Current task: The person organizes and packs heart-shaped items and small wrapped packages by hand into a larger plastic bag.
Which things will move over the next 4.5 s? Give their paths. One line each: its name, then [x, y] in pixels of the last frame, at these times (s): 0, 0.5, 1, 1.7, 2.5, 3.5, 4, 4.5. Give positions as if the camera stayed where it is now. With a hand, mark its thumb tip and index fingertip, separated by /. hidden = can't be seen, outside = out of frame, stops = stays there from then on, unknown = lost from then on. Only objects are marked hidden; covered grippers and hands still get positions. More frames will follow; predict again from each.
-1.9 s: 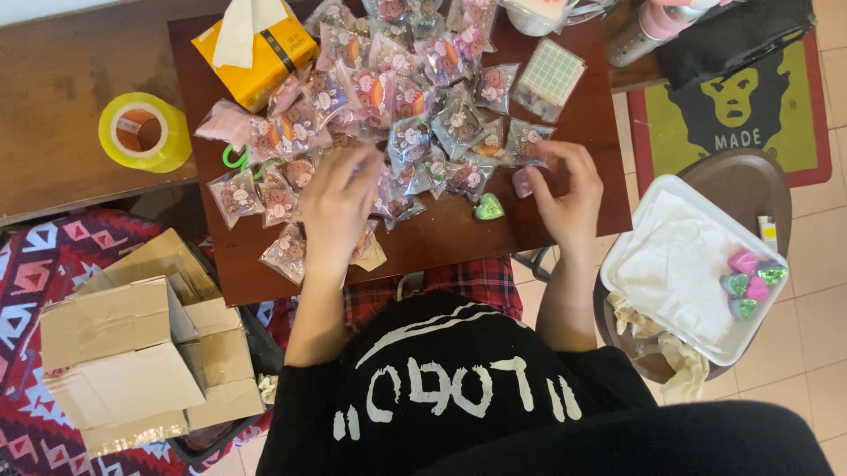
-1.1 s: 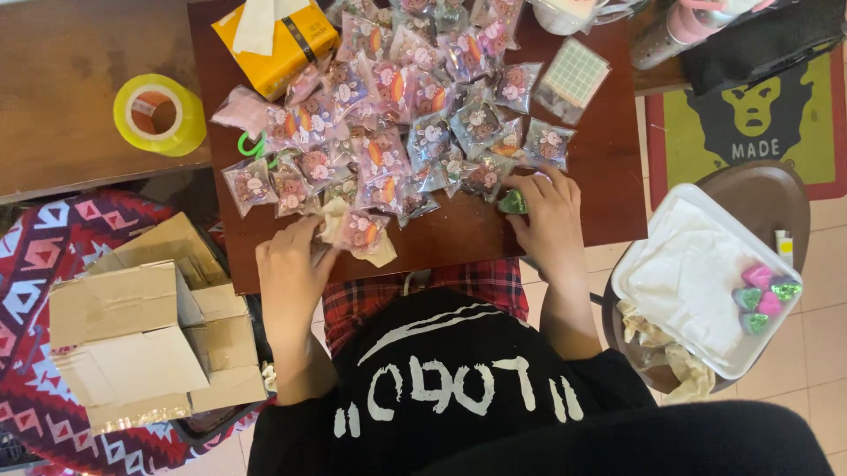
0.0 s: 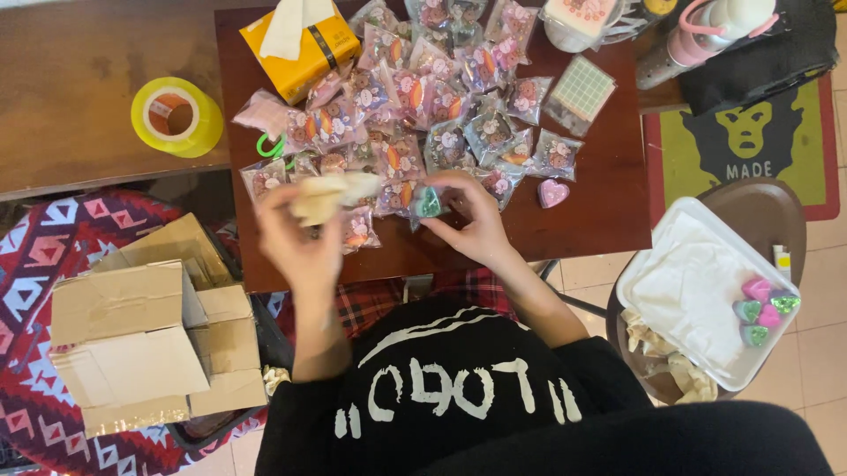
green glitter heart: [425, 202] [445, 207] [444, 210] [471, 227] [489, 218] [423, 232] [429, 223] [460, 207]
crumpled beige tissue: [331, 196] [428, 236] [455, 226] [453, 245] [465, 238] [399, 254] [404, 234] [409, 240]
small pink cartoon packet: [357, 230] [357, 230] [357, 230] [357, 230] [357, 230] [357, 222] [377, 234] [371, 236]
left hand: [337, 205]/[295, 187] [422, 216]/[428, 191] [446, 229]/[431, 204] [454, 234]/[454, 213] [457, 247]/[457, 231] [371, 242]/[343, 200] [390, 257]/[381, 216] [386, 260]/[376, 207]
right hand: [423, 220]/[431, 183] [447, 229]/[456, 198] [464, 217]/[465, 191] [466, 250]/[463, 205] [478, 235]/[490, 196] [407, 246]/[422, 214] [415, 234]/[431, 206] [444, 223]/[458, 193]

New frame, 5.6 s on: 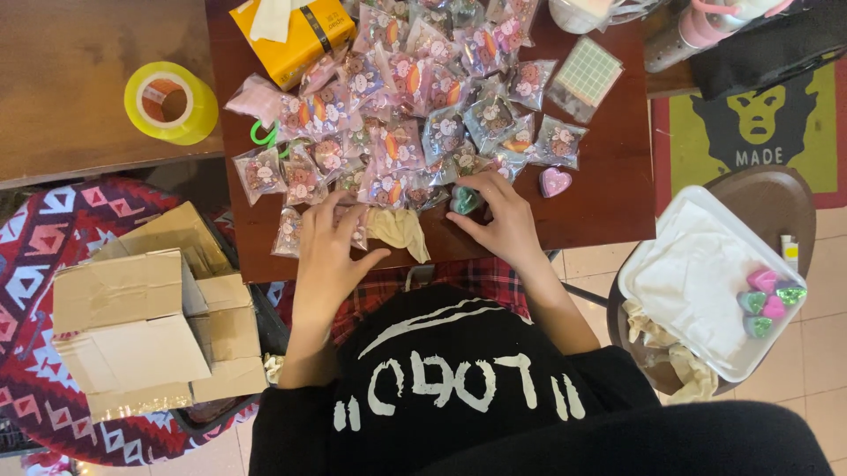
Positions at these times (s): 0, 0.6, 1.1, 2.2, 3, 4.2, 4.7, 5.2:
green glitter heart: [464, 200] [467, 217] [471, 215] [471, 215] [471, 215] [471, 215] [459, 217] [468, 191]
green checked plastic pouch: [586, 74] [586, 74] [586, 74] [573, 82] hidden [429, 132] [377, 155] [419, 175]
stack of pink checked pouches: [576, 98] [576, 98] [576, 98] [568, 96] [571, 72] [579, 78] stops
left hand: [383, 253]/[362, 210] [414, 230]/[397, 195] [463, 246]/[459, 216] [550, 154]/[561, 124] [556, 103]/[555, 101] [430, 140]/[414, 102] [380, 161]/[369, 149] [421, 183]/[407, 169]
right hand: [450, 214]/[463, 183] [468, 235]/[465, 196] [551, 182]/[568, 154] [596, 70]/[599, 59] [571, 88]/[578, 74] [609, 66]/[611, 61] [463, 238]/[456, 194] [468, 211]/[484, 154]

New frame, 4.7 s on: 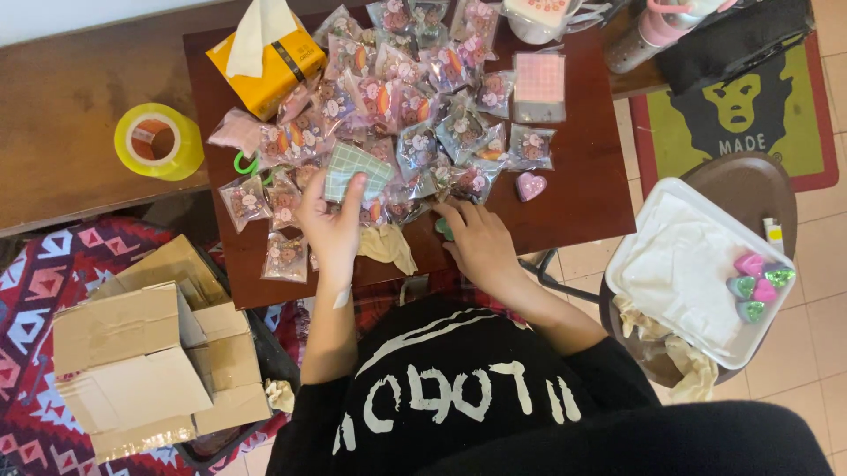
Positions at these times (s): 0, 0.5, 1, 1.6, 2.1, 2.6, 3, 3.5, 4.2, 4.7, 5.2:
green glitter heart: [443, 227] [448, 201] [453, 197] [451, 199] [446, 206] hidden hidden hidden hidden hidden hidden
green checked plastic pouch: [357, 173] [399, 190] [417, 206] [428, 216] [424, 220] [413, 218] [416, 217] [438, 210] [440, 204] [442, 210] [446, 218]
left hand: [361, 179]/[350, 169] [403, 197]/[388, 185] [424, 214]/[405, 205] [436, 223]/[425, 214] [440, 223]/[428, 203] [435, 222]/[423, 198] [427, 217]/[422, 197] [425, 209]/[423, 194] [415, 197]/[413, 181] [430, 201]/[424, 196] [423, 210]/[417, 208]
right hand: [448, 247]/[437, 205] [449, 221]/[461, 165] [466, 204]/[456, 185] [469, 205]/[469, 193] [460, 214]/[467, 200] [444, 230]/[446, 212] [453, 214]/[476, 190] [466, 199]/[481, 184] [464, 197]/[467, 183] [460, 202]/[460, 193] [464, 197]/[468, 188]

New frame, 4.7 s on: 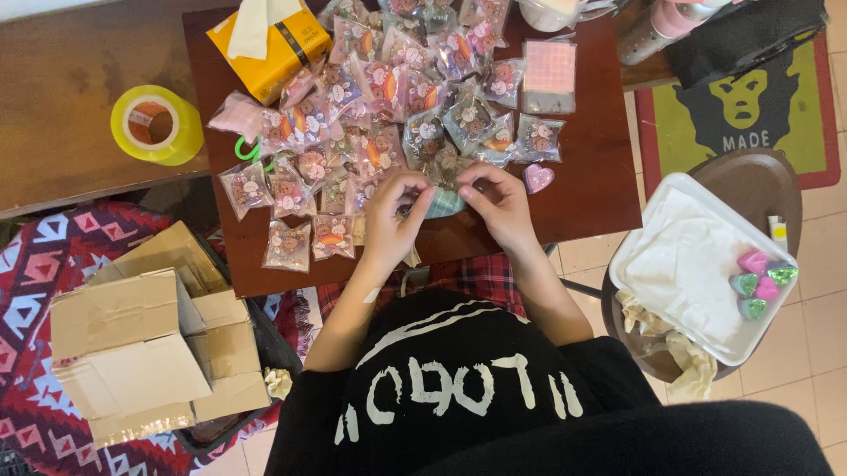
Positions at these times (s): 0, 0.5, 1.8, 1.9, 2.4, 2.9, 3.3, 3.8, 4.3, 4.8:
left hand: [430, 191]/[424, 185] [423, 199]/[418, 198] [445, 215]/[435, 185] [443, 217]/[431, 187] [439, 214]/[435, 183] [428, 206]/[431, 187] [428, 203]/[434, 182] [427, 199]/[415, 179] [425, 194]/[421, 189] [422, 200]/[423, 181]
right hand: [461, 192]/[461, 183] [466, 187]/[469, 178] [463, 198]/[467, 171] [457, 211]/[470, 166] [455, 213]/[466, 180] [456, 212]/[464, 182] [468, 191]/[471, 186] [471, 184]/[472, 181] [466, 187]/[470, 184] [468, 187]/[469, 176]

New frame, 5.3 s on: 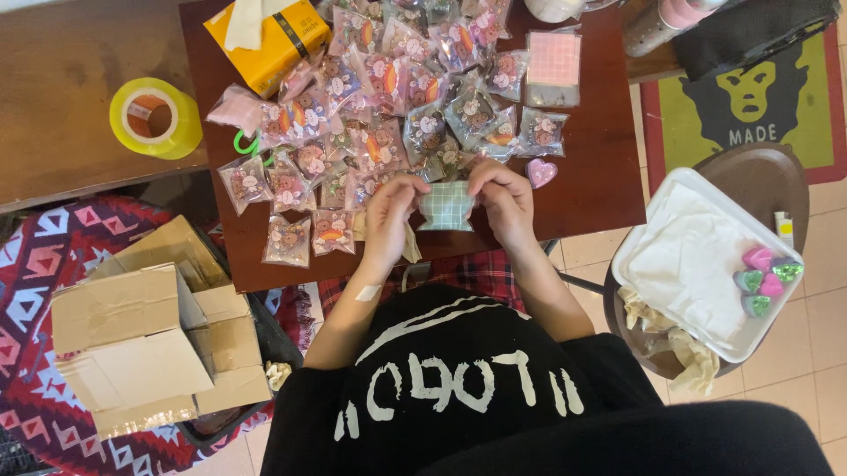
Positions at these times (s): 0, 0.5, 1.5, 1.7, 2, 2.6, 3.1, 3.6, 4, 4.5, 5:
pink glitter heart: [541, 172] [541, 172] [541, 172] [541, 172] [541, 172] [541, 172] [541, 172] [541, 172] [539, 171] [456, 206] [447, 203]
crumpled beige tissue: [410, 245] [410, 245] [410, 245] [410, 245] [410, 245] [410, 245] [410, 245] [410, 245] [406, 233] [430, 218] [446, 232]
green checked plastic pouch: [446, 206] [444, 205] [435, 207] [440, 206] [440, 203] [400, 78] [386, 96] [392, 104] stops
left hand: [410, 192]/[422, 190] [426, 205]/[423, 178] [422, 209]/[425, 189] [422, 206]/[426, 190] [425, 204]/[423, 188] [358, 186]/[354, 172] [376, 192]/[372, 175] [391, 219]/[384, 203] [416, 241]/[412, 223] [405, 210]/[402, 198] [437, 223]/[436, 198]
right hand: [484, 185]/[474, 191] [467, 197]/[470, 180] [449, 202]/[456, 178] [447, 212]/[446, 176] [446, 206]/[449, 179] [417, 92]/[416, 85] [404, 122]/[410, 105] [543, 150]/[557, 128] [530, 187]/[540, 159] [461, 223]/[472, 188] [446, 227]/[470, 192]

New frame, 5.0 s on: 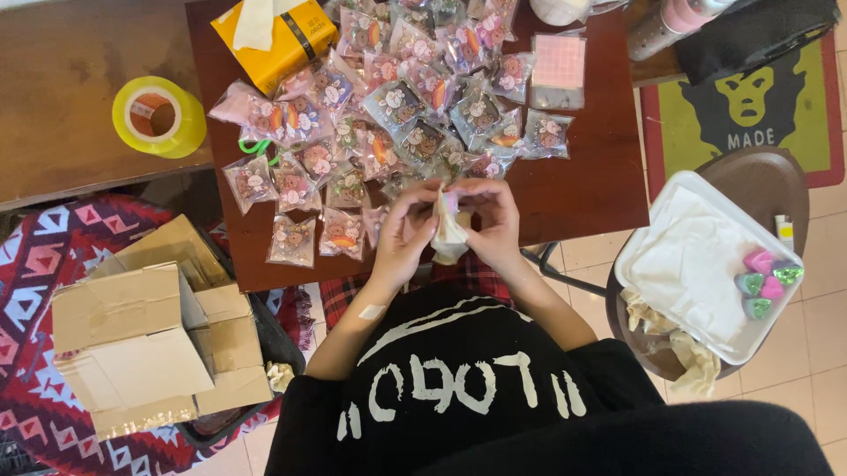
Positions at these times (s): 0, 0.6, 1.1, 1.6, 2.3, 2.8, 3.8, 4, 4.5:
pink glitter heart: [449, 202] [428, 195] [429, 197] [452, 200] [484, 204] [460, 199] [467, 197] stops
crumpled beige tissue: [447, 230] [444, 218] [453, 211] [465, 216] [413, 227] [400, 225] [399, 221] [411, 240] [426, 235]
small pink cartoon packet: [341, 234] [341, 234] [341, 234] [341, 234] [341, 234] [342, 228] [344, 215] [387, 223] [396, 227]
left hand: [438, 222]/[437, 198] [417, 208]/[407, 200] [432, 221]/[418, 208] [441, 219]/[449, 209] [403, 211]/[393, 198] [374, 200]/[361, 188] [354, 232]/[337, 192] [391, 242]/[387, 203] [409, 246]/[395, 201]
right hand: [447, 227]/[471, 192] [442, 233]/[442, 205] [464, 227]/[454, 197] [452, 234]/[452, 194] [477, 219]/[477, 181] [457, 218]/[452, 183] [413, 229]/[400, 213] [405, 236]/[405, 217] [566, 88]/[578, 63]

